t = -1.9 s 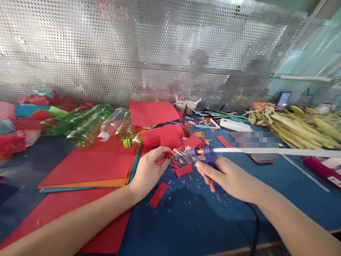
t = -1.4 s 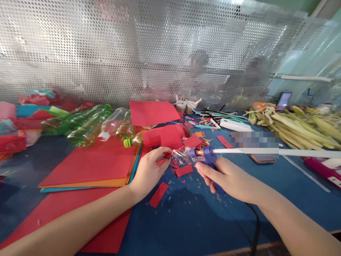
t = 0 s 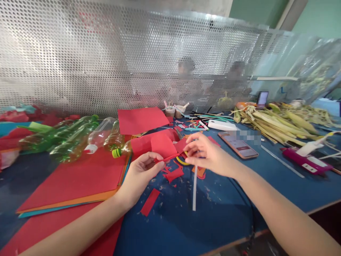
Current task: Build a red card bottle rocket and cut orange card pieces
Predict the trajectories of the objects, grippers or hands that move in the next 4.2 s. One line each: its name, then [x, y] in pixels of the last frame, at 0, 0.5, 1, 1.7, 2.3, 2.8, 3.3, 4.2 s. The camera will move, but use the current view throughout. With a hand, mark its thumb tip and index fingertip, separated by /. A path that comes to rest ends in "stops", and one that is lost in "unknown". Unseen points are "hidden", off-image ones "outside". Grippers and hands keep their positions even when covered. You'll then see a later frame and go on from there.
rounded red card fin: [164, 146] [168, 149] stops
left hand: [166, 162]/[162, 163] [171, 168]/[165, 167] [171, 169]/[166, 167] [170, 170]/[167, 168] [171, 169]/[168, 169] [172, 171]/[169, 171] [169, 168]/[169, 169] [163, 164]/[156, 151]
right hand: [188, 159]/[191, 146] [181, 163]/[182, 162] [181, 160]/[181, 159] [178, 165]/[180, 161] [177, 167]/[180, 164] [177, 168]/[181, 166] [179, 163]/[180, 162] [181, 160]/[182, 153]

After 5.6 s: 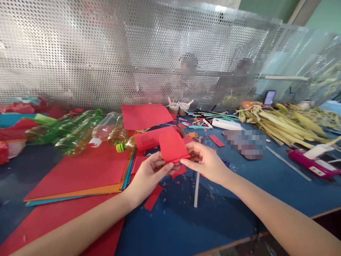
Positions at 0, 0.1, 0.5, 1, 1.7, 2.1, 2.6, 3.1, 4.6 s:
rounded red card fin: [173, 146] [173, 147] [173, 146] [172, 156] [177, 167] [177, 167] [176, 170] [174, 169] [169, 169]
left hand: [177, 163]/[174, 157] [177, 163]/[175, 158] [178, 166]/[175, 156] [178, 167]/[176, 160] [171, 160]/[168, 159] [168, 162]/[169, 156] [169, 156]/[168, 157] [168, 155]/[166, 154] [169, 155]/[171, 150]
right hand: [182, 161]/[181, 154] [182, 161]/[181, 155] [183, 161]/[181, 154] [180, 169]/[177, 161] [186, 159]/[180, 152] [185, 156]/[183, 154] [187, 152]/[182, 154] [184, 157]/[180, 156] [184, 159]/[181, 156]

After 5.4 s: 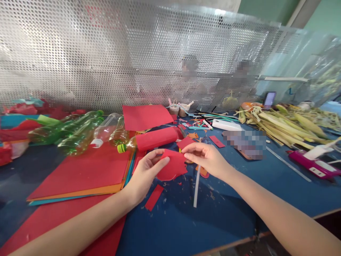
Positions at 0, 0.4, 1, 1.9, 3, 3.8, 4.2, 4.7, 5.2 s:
rounded red card fin: [172, 164] [174, 158] [168, 159] [172, 151] [179, 142] [196, 133] [203, 130] [202, 131] [184, 140]
plastic bottle wrapped in red card: [153, 139] [153, 139] [153, 139] [153, 139] [153, 139] [153, 140] [155, 139] [171, 173] [192, 185]
left hand: [170, 157]/[169, 154] [169, 155]/[168, 151] [167, 154]/[168, 149] [160, 146]/[167, 148] [173, 159]/[171, 157] [145, 149]/[141, 132] [143, 146]/[141, 130] [143, 169]/[156, 145] [158, 179]/[168, 153]
right hand: [185, 157]/[183, 154] [187, 151]/[185, 149] [183, 175]/[175, 147] [182, 171]/[184, 141] [182, 160]/[185, 155] [190, 146]/[190, 141] [193, 142]/[192, 140] [194, 142]/[193, 141] [185, 155]/[181, 153]

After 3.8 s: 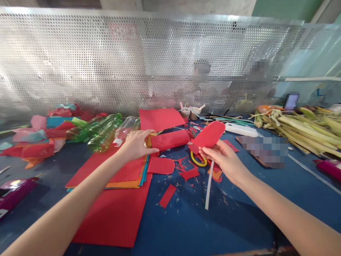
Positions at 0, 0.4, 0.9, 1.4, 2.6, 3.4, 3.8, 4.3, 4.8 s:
blue hot glue gun: [226, 155] [226, 155] [226, 155] [226, 155] [226, 155] [226, 155] [226, 155] [222, 151] [237, 129]
rounded red card fin: [209, 135] [216, 133] [215, 133] [197, 142] [243, 118] [193, 145] [184, 137] [177, 131] [173, 131]
plastic bottle wrapped in red card: [167, 141] [168, 140] [184, 172] [204, 184] [186, 140] [183, 158] [187, 154] stops
left hand: [158, 149]/[155, 133] [157, 146]/[155, 131] [158, 167]/[170, 145] [172, 177]/[181, 154] [172, 156]/[165, 137] [180, 160]/[179, 152] [175, 147]/[175, 150] [170, 141]/[172, 144] [166, 139]/[167, 144]
right hand: [202, 148]/[202, 144] [206, 144]/[204, 142] [207, 144]/[205, 143] [198, 156]/[193, 154] [227, 129]/[228, 125] [197, 159]/[195, 151] [212, 147]/[215, 148] [225, 163]/[224, 156] [229, 134]/[229, 137]

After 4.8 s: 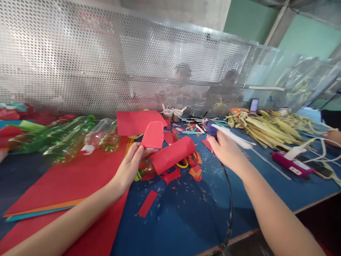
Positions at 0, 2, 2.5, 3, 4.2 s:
blue hot glue gun: [212, 131] [207, 162] [213, 151] [218, 142] [186, 208]
rounded red card fin: [153, 135] [150, 140] [160, 148] [158, 134] [146, 138]
plastic bottle wrapped in red card: [169, 157] [169, 157] [174, 162] [161, 163] [162, 160]
left hand: [146, 144]/[147, 150] [141, 152]/[144, 156] [151, 158]/[151, 164] [143, 145]/[145, 146] [135, 145]/[138, 149]
right hand: [207, 136]/[207, 139] [204, 166]/[204, 177] unknown

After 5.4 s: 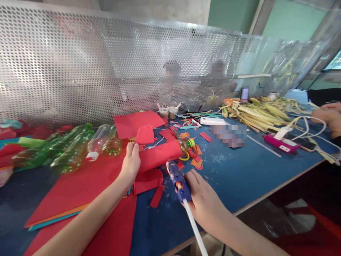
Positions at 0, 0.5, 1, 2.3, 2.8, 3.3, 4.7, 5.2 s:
blue hot glue gun: [179, 183] [186, 180] [178, 181] [189, 176] [214, 156] [212, 159] hidden hidden
rounded red card fin: [145, 135] [145, 135] [145, 135] [144, 135] [143, 135] [142, 131] [184, 164] [177, 162]
plastic bottle wrapped in red card: [161, 154] [161, 154] [161, 154] [161, 154] [161, 153] [160, 153] [166, 149] [167, 147]
left hand: [137, 144]/[139, 149] [138, 142]/[139, 149] [136, 144]/[139, 147] [136, 144]/[138, 148] [136, 143]/[138, 147] [134, 140]/[138, 143] [165, 159]/[162, 140] [161, 152]/[163, 143]
right hand: [185, 189]/[181, 189] [190, 185]/[189, 187] [185, 188]/[182, 189] [196, 186]/[191, 182] [218, 165]/[217, 160] [217, 158]/[218, 154] [186, 149]/[185, 147] [180, 148]/[183, 146]

